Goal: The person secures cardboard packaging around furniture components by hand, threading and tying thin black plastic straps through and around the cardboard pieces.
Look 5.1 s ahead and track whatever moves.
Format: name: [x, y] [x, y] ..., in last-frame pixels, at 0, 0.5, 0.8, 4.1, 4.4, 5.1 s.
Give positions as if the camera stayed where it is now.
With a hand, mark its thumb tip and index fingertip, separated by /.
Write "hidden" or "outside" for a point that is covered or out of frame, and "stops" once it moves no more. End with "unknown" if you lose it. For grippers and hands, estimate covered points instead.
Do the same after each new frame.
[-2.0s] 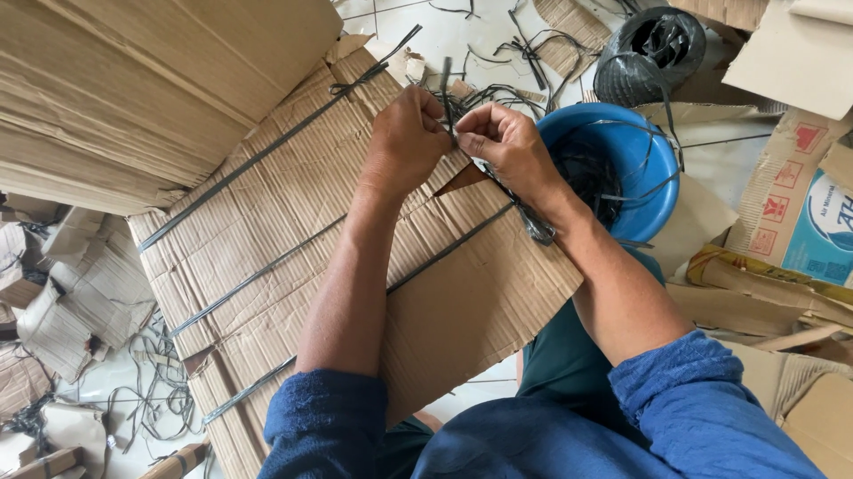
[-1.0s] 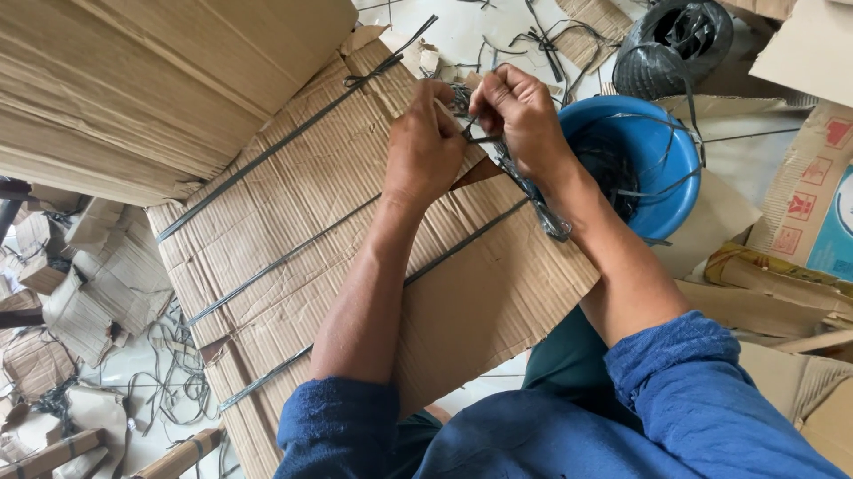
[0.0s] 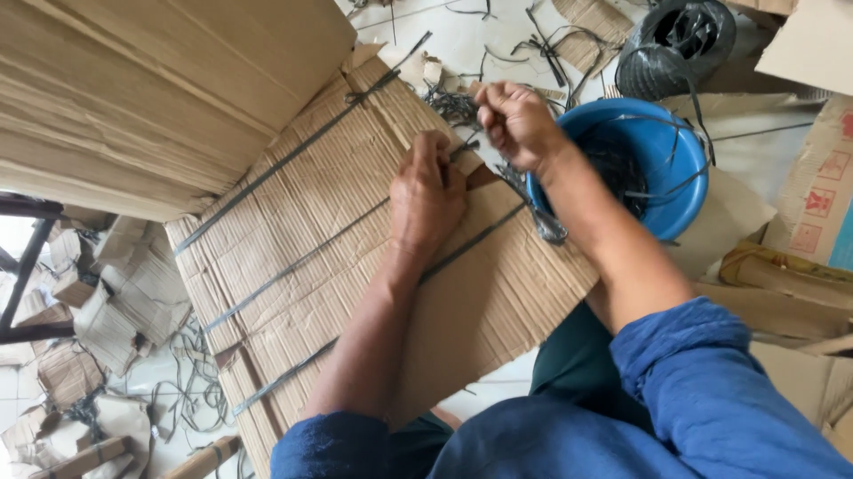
thin black plastic strap: [363, 217] [285, 295] stops
left hand: [444, 173]/[444, 149] [363, 315]/[321, 278] [305, 397]/[255, 376] outside outside outside
right hand: [488, 88]/[486, 94] [530, 190]/[515, 151] [546, 258]/[532, 200] unknown

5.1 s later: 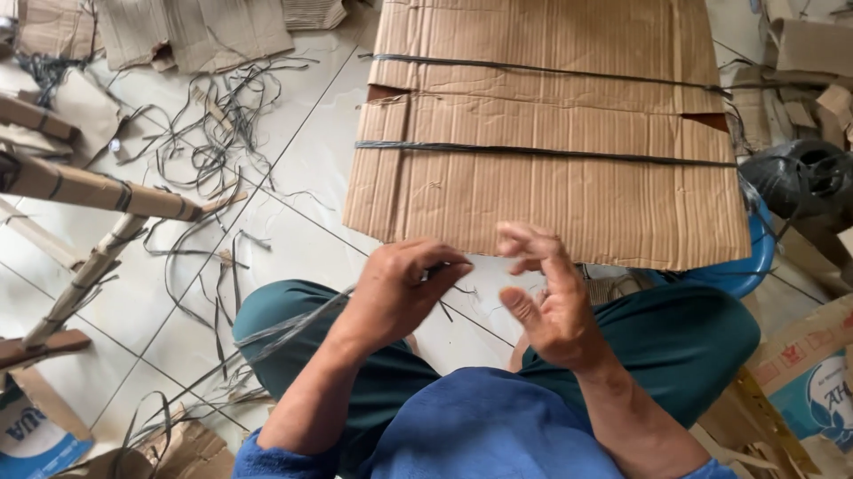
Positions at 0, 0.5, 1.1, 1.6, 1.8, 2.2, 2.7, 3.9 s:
thin black plastic strap: [309, 315] [482, 294] [575, 170] [497, 181] [475, 139] [466, 161] [396, 157] [470, 165]
left hand: [466, 267]/[468, 262] [482, 240]/[481, 238] [353, 115]/[350, 121] [364, 119]/[346, 98] [574, 299]/[580, 186] [396, 137]/[400, 155] [182, 118]/[202, 138] [457, 157]/[453, 150]
right hand: [500, 288]/[503, 231] [616, 244]/[595, 262] [840, 239]/[817, 242] [686, 249]/[675, 261] [603, 260]/[597, 272] [627, 204]/[618, 221] [643, 198]/[636, 210] [593, 176]/[589, 186]

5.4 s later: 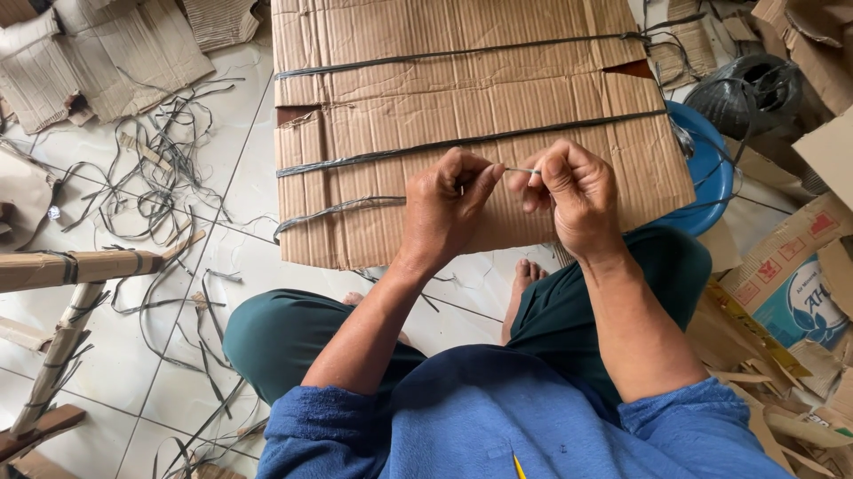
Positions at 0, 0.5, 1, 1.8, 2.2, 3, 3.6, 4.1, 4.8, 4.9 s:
left hand: [495, 165]/[490, 170] [494, 172]/[497, 170] [483, 164]/[488, 169] [494, 180]/[494, 179] [500, 174]/[496, 179] [495, 174]/[492, 178] [496, 177]/[499, 177] [493, 181]/[498, 177] [498, 181]/[501, 175] [500, 182]/[503, 174]
right hand: [544, 154]/[533, 187] [496, 177]/[496, 180] [497, 173]/[500, 181] [508, 157]/[499, 165] [505, 162]/[503, 166] [506, 169]/[503, 166] [508, 168]/[504, 164] [511, 168]/[504, 163] [514, 168]/[510, 166] [517, 167]/[512, 166]

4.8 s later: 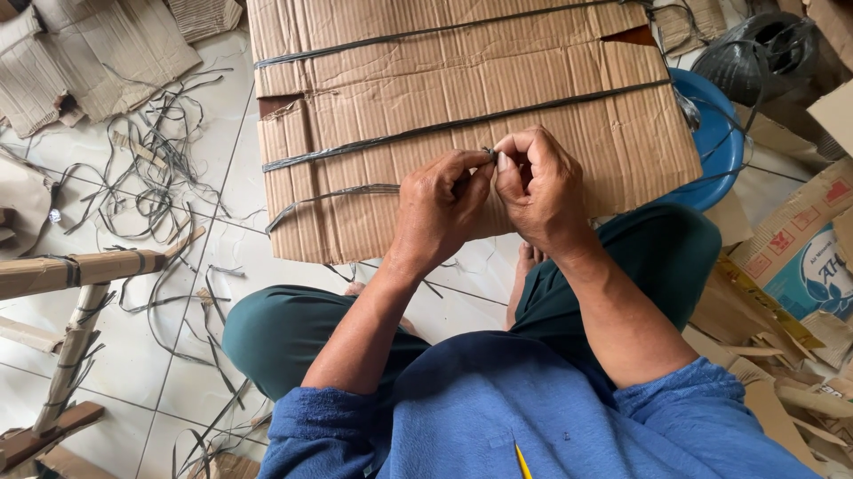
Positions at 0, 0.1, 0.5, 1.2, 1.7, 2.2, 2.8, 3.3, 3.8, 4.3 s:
thin black plastic strap: [375, 188] [375, 187] [374, 189] [375, 188] [376, 189] [373, 188] [374, 190] [382, 188] [465, 165] [466, 82]
left hand: [489, 167]/[492, 160] [491, 168]/[494, 158] [485, 175]/[496, 163] [485, 172]/[491, 168] [492, 172]/[499, 171] [485, 165]/[488, 163] [489, 168]/[487, 167] [492, 183]/[497, 176] [450, 174]/[453, 165] [241, 117]/[238, 120]
right hand: [506, 152]/[501, 150] [509, 151]/[504, 149] [521, 147]/[514, 144] [495, 156]/[490, 159] [534, 125]/[525, 156] [530, 132]/[528, 172] [554, 130]/[545, 179] [489, 179]/[491, 136] [561, 140]/[560, 136] [705, 35]/[697, 43]

